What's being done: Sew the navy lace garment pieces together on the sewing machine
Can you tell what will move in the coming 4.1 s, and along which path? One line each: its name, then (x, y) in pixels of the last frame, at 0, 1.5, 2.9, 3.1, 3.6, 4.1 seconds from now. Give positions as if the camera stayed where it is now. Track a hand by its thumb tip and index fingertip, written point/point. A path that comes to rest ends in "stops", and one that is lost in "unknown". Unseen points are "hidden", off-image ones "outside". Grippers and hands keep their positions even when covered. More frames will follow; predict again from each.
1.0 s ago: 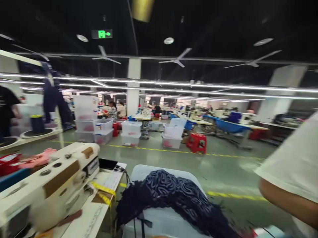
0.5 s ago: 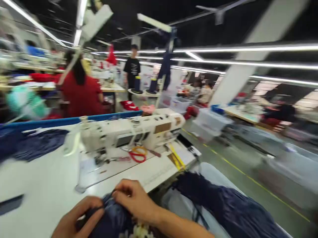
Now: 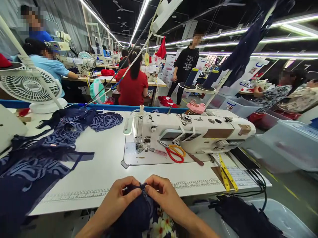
navy lace bra cups: (137, 213) (141, 209) (122, 173) (122, 173) (123, 170) (122, 166)
left hand: (142, 188)/(140, 191) (145, 187)/(141, 192) (133, 150)/(135, 152) (133, 150)/(135, 151) (132, 149)/(132, 153) (134, 148)/(133, 150)
right hand: (143, 185)/(145, 191) (147, 189)/(148, 195) (140, 153)/(139, 154) (139, 158)/(139, 155) (139, 156)/(137, 149) (139, 156)/(137, 150)

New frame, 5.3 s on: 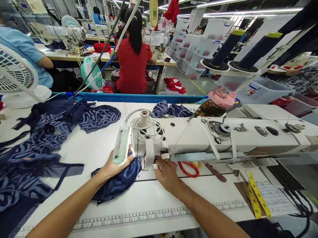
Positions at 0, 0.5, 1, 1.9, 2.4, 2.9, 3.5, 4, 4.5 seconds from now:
navy lace bra cups: (119, 181) (118, 182) (119, 181) (126, 236) outside (149, 228) (146, 232) outside outside
left hand: (133, 156)/(132, 151) (134, 157)/(130, 159) (134, 156)/(131, 154) (122, 194)/(131, 194) (142, 206)/(141, 203) (151, 207)/(149, 189) (150, 208)/(144, 205) (124, 196)/(129, 190) (121, 202)/(123, 198)
right hand: (158, 158)/(152, 162) (159, 158)/(152, 162) (148, 170)/(139, 164) (124, 206)/(131, 203) (152, 217)/(157, 211) (156, 198)/(156, 200) (149, 206)/(148, 205) outside (129, 208)/(125, 214)

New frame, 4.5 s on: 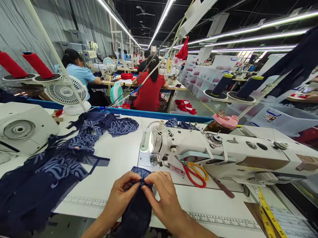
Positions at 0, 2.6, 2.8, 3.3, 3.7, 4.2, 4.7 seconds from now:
navy lace bra cups: (138, 202) (115, 141) stops
navy lace bra band: (79, 158) (173, 187) (164, 185) (163, 186) (161, 187) (155, 196) (156, 197)
left hand: (142, 181)/(142, 182) (119, 171)/(118, 172) (118, 170)/(125, 166) (167, 216)/(169, 186) (162, 215)/(167, 189) (157, 225)/(162, 195) (157, 221)/(160, 190)
right hand: (148, 184)/(146, 186) (217, 201)/(205, 196) (196, 195)/(188, 183) (175, 191)/(167, 184) (170, 184)/(164, 177) (166, 193)/(159, 183) (167, 193)/(160, 183)

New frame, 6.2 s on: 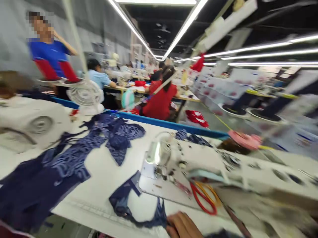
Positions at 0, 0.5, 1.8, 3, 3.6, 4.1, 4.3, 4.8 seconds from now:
navy lace bra band: (145, 188) (165, 211) (156, 210) (155, 212) (157, 204) (158, 198) (157, 195) (156, 198)
scissors with red and yellow handles: (203, 194) (203, 194) (205, 229) (201, 209) (202, 194) stops

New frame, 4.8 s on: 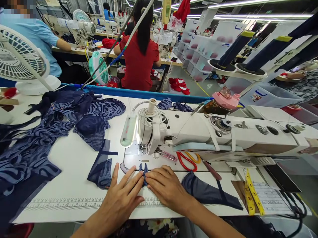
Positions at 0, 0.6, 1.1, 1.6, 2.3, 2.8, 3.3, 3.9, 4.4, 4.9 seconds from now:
navy lace bra band: (144, 175) (144, 174) (144, 174) (144, 174) (144, 183) (148, 176) (149, 176) (165, 169) (170, 183) (157, 174)
left hand: (146, 193)/(146, 177) (144, 189)/(147, 176) (145, 189)/(147, 176) (142, 186)/(147, 177) (113, 167)/(111, 154) (134, 167)/(139, 155) (137, 165)/(142, 156) (134, 179)/(137, 163) (134, 182)/(137, 166) (139, 186)/(139, 168)
right hand: (149, 183)/(145, 180) (150, 181)/(145, 178) (152, 180)/(145, 178) (150, 182)/(144, 179) (147, 183)/(141, 182) (152, 176)/(146, 177) (154, 174)/(148, 175) (186, 192)/(177, 184) (196, 183)/(184, 181) (157, 185)/(151, 177)

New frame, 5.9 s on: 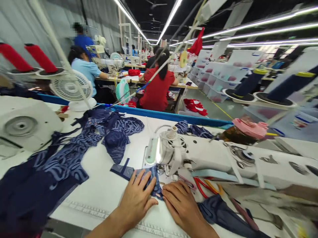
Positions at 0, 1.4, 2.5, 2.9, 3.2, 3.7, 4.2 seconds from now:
navy lace bra cups: (116, 143) (89, 130) (122, 181) (133, 178) (131, 190) (131, 185) (131, 183)
navy lace bra band: (166, 195) (178, 192) (178, 192) (185, 191) (184, 196) (185, 199) (188, 197)
left hand: (155, 199)/(155, 178) (60, 126)/(67, 125) (147, 182)/(146, 184) (148, 175)/(146, 177) (146, 180)/(145, 184) (147, 177)/(146, 180) (149, 183)/(154, 179)
right hand: (167, 195)/(160, 192) (115, 146)/(112, 145) (145, 206)/(148, 214) (164, 191)/(156, 187) (156, 199)/(152, 198) (156, 200)/(153, 198) (158, 191)/(153, 180)

